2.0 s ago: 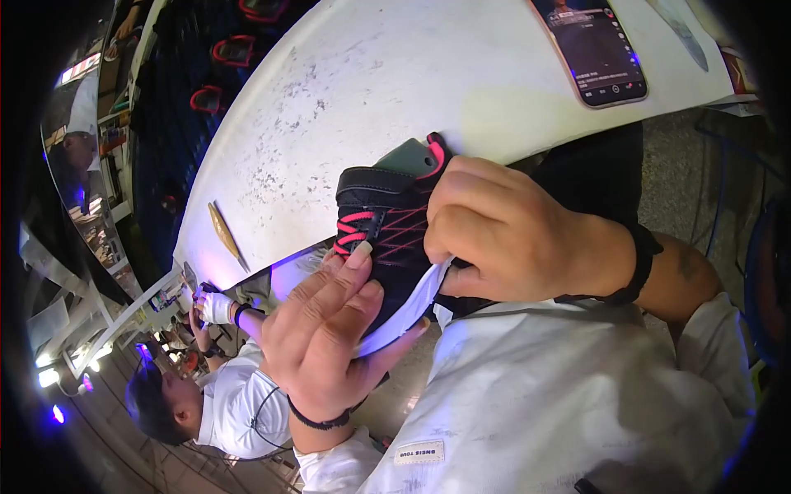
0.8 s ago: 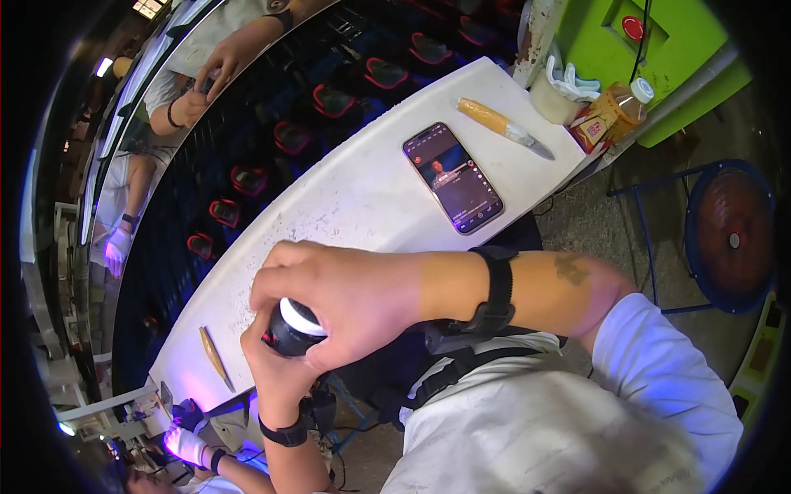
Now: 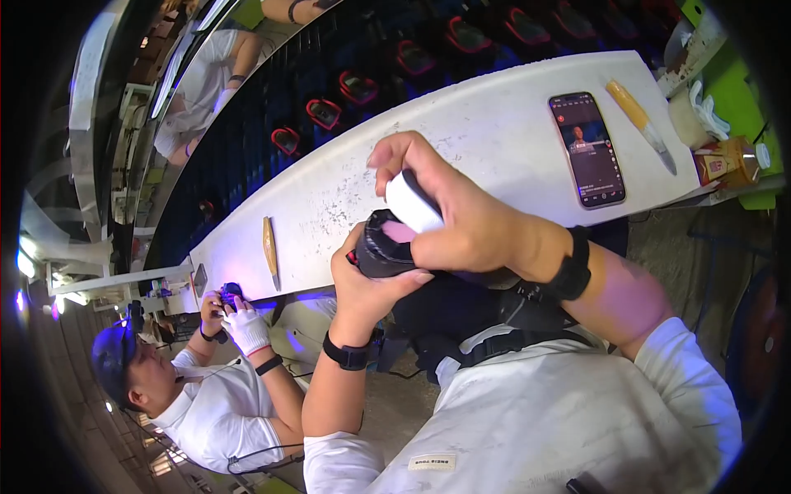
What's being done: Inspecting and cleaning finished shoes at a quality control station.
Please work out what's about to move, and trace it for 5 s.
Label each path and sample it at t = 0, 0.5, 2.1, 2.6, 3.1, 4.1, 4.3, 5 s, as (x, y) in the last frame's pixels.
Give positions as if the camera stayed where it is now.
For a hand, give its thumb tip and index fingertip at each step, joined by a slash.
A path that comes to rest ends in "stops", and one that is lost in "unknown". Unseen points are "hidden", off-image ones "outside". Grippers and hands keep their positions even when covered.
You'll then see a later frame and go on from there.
black sneaker with pink laces: (386, 247) (480, 225) (437, 266) hidden hidden hidden hidden hidden
black sneaker with pink laces: hidden hidden hidden (302, 120) (292, 133) (371, 204) (381, 190) (485, 252)
white and black shoe sole: (414, 204) (508, 198) (454, 290) hidden hidden hidden hidden hidden
white and black shoe sole: hidden hidden hidden hidden hidden (330, 128) (525, 239) (514, 305)
left hand: (425, 273)/(392, 229) (513, 256)/(451, 223) (421, 289)/(386, 264) (315, 123)/(300, 130) (299, 125)/(288, 123) (444, 223)/(424, 183) (409, 201)/(388, 170) (500, 330)/(474, 312)
right hand: (410, 237)/(373, 164) (501, 265)/(451, 132) (470, 288)/(452, 219) unknown

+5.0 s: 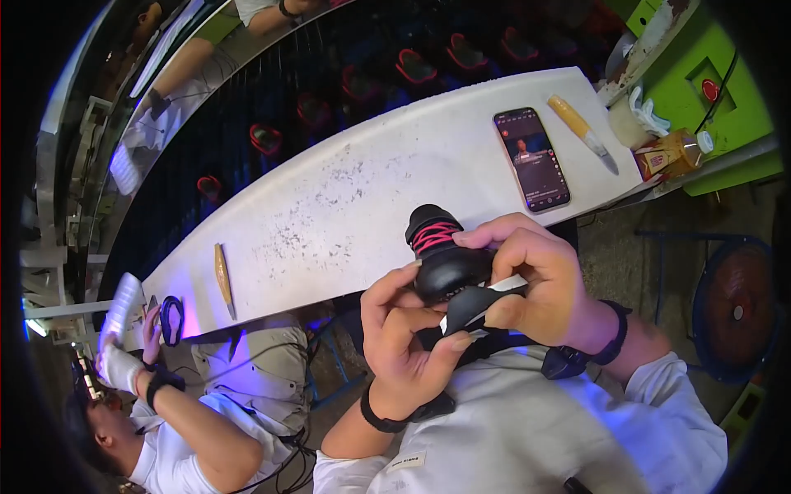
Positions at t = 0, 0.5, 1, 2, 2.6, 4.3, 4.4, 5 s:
black sneaker with pink laces: (445, 257) (454, 286) (464, 260) (412, 299) (423, 293) (369, 232) stops
white and black shoe sole: (480, 304) (477, 342) (503, 317) (429, 334) (436, 345) (393, 219) (388, 217) (417, 181)
left hand: (469, 330)/(439, 317) (469, 353)/(437, 344) (513, 323)/(476, 318) (437, 367)/(385, 323) (450, 371)/(398, 330) (404, 261)/(371, 208) (401, 259)/(368, 209) (390, 267)/(359, 224)
right hand: (478, 320)/(495, 286) (482, 361)/(502, 316) (517, 311)/(481, 264) (443, 353)/(454, 298) (445, 342)/(459, 303) (398, 263)/(355, 186) (397, 261)/(356, 200) (416, 209)/(381, 136)

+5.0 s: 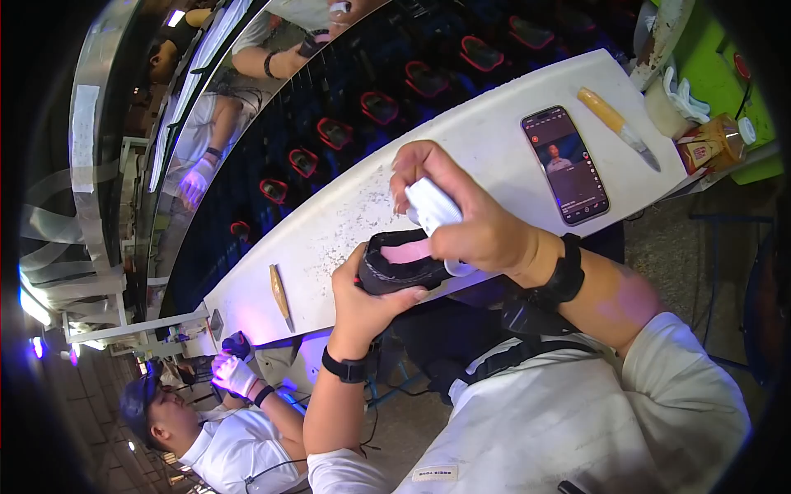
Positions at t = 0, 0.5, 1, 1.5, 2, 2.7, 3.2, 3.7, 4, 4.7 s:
black sneaker with pink laces: (402, 262) (470, 210) (430, 265) (432, 281) (431, 284) hidden hidden hidden hidden hidden
black sneaker with pink laces: hidden hidden hidden hidden hidden (275, 184) (301, 174) (387, 245) (385, 245) (445, 283)
white and black shoe sole: (436, 216) (481, 176) (442, 296) (441, 301) (445, 306) hidden hidden hidden hidden hidden
white and black shoe sole: hidden hidden hidden hidden hidden hidden hidden (138, 123) (420, 247) (466, 328)
left hand: (425, 289)/(396, 247) (487, 249)/(441, 207) (425, 338)/(391, 239) (436, 315)/(394, 278) (440, 316)/(397, 285) (295, 184)/(290, 188) (307, 166)/(299, 165) (365, 246)/(369, 228) (439, 280)/(420, 243) (435, 371)/(419, 322)
right hand: (437, 244)/(396, 173) (473, 210)/(422, 143) (475, 291)/(460, 219) (475, 296)/(469, 265) (472, 304)/(467, 266) unknown

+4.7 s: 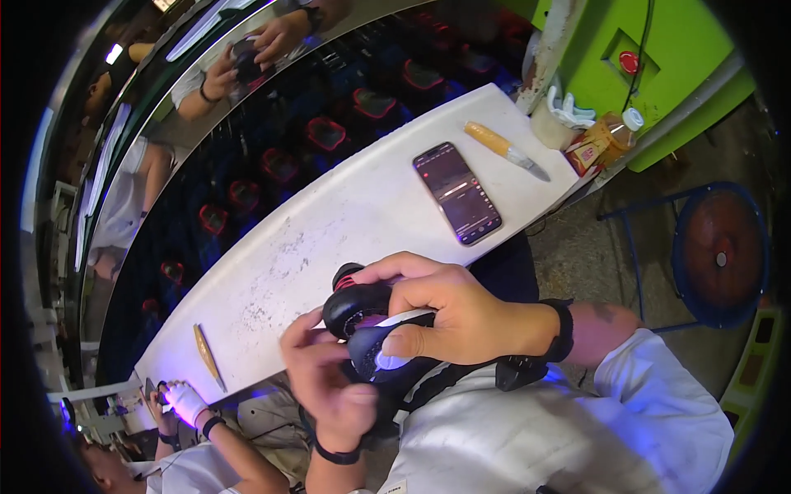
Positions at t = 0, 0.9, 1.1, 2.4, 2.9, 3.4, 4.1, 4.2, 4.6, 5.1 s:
black sneaker with pink laces: (358, 303) (381, 338) (382, 331) (359, 352) (365, 339) (344, 333) (309, 303) (301, 310) (311, 326) (347, 294)
white and black shoe sole: (386, 342) (420, 388) (428, 379) (382, 387) (381, 382) (364, 364) (334, 282) (320, 288) (332, 277) (363, 256)
left hand: (365, 386)/(342, 348) (427, 395)/(387, 394) (429, 387)/(390, 388) (399, 401)/(342, 380) (390, 393)/(350, 376) (358, 373)/(319, 334) (357, 326)/(314, 284) (354, 334)/(312, 291) (328, 344)/(299, 317) (410, 312)/(340, 296)
right hand: (385, 354)/(400, 333) (430, 397)/(437, 356) (442, 386)/(429, 331) (401, 370)/(400, 339) (403, 362)/(406, 337) (374, 358)/(372, 341) (333, 329)/(296, 292) (325, 326)/(295, 301) (329, 286)/(293, 240) (344, 300)/(304, 224)

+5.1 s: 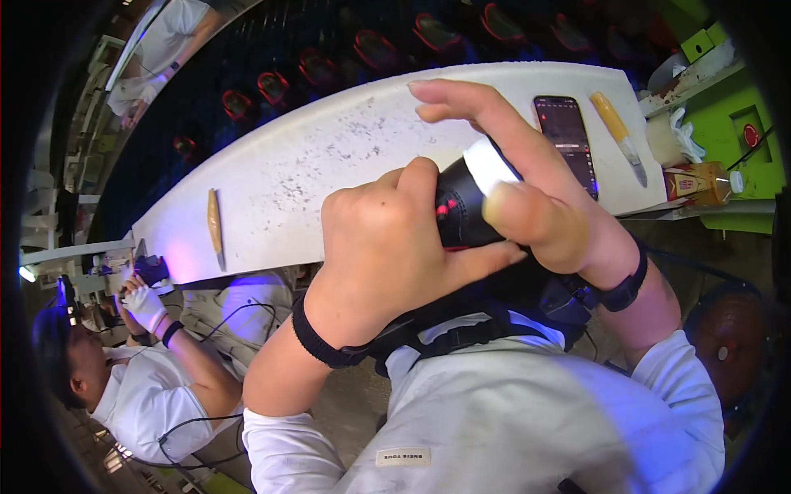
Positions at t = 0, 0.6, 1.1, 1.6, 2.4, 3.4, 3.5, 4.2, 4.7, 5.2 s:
black sneaker with pink laces: (463, 204) (397, 253) hidden hidden hidden hidden hidden hidden hidden hidden
black sneaker with pink laces: hidden hidden (270, 81) (270, 73) (366, 155) (478, 251) (473, 263) (472, 276) (492, 250) (528, 215)
white and black shoe sole: (492, 167) (404, 285) hidden hidden hidden hidden hidden hidden hidden hidden
white and black shoe sole: hidden hidden hidden hidden (528, 200) (503, 314) (490, 330) (494, 349) (530, 315) (552, 256)
left hand: (500, 253)/(428, 204) (401, 301)/(360, 240) (277, 81)/(266, 95) (274, 87)/(272, 80) (424, 194)/(411, 158) (483, 336)/(451, 315) (479, 347)/(447, 326) (481, 366)/(447, 350) (519, 323)/(482, 319) (525, 269)/(507, 249)
right hand: (494, 207)/(428, 100) (438, 280)/(426, 206) unknown

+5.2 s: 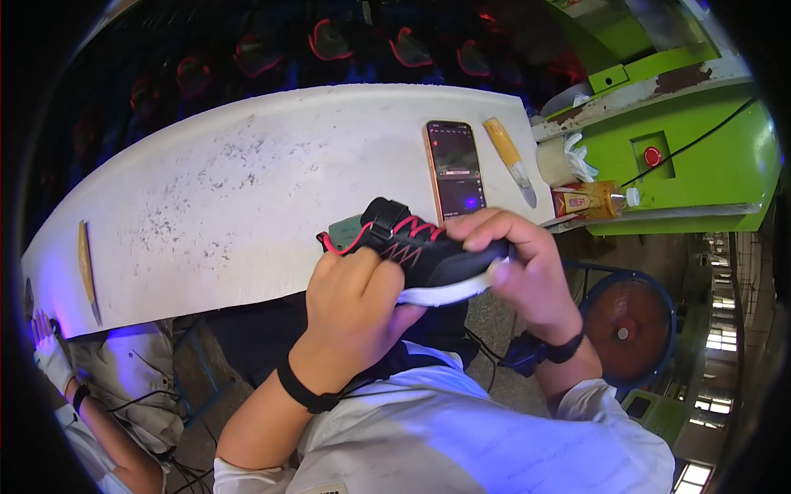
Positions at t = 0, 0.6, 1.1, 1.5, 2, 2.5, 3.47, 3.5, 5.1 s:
black sneaker with pink laces: (418, 251) (326, 310) (305, 327) (297, 320) (266, 306) (323, 245) (287, 254) (301, 247) hidden
white and black shoe sole: (447, 291) (367, 347) (331, 404) (315, 393) (278, 365) (382, 225) (317, 222) (328, 214) hidden
left hand: (414, 304)/(395, 287) (371, 356)/(348, 324) (366, 414)/(293, 367) (342, 404)/(282, 374) (273, 369)/(226, 297) (347, 287)/(290, 193) (327, 288)/(272, 224) (338, 283)/(280, 222) (173, 88)/(161, 94)
right hand: (488, 262)/(472, 247) (498, 422)/(414, 325) (343, 390)/(358, 365) (336, 370)/(347, 340) (292, 365)/(295, 343) (398, 214)/(321, 140) (337, 276)/(286, 137) (348, 273)/(296, 131) unknown

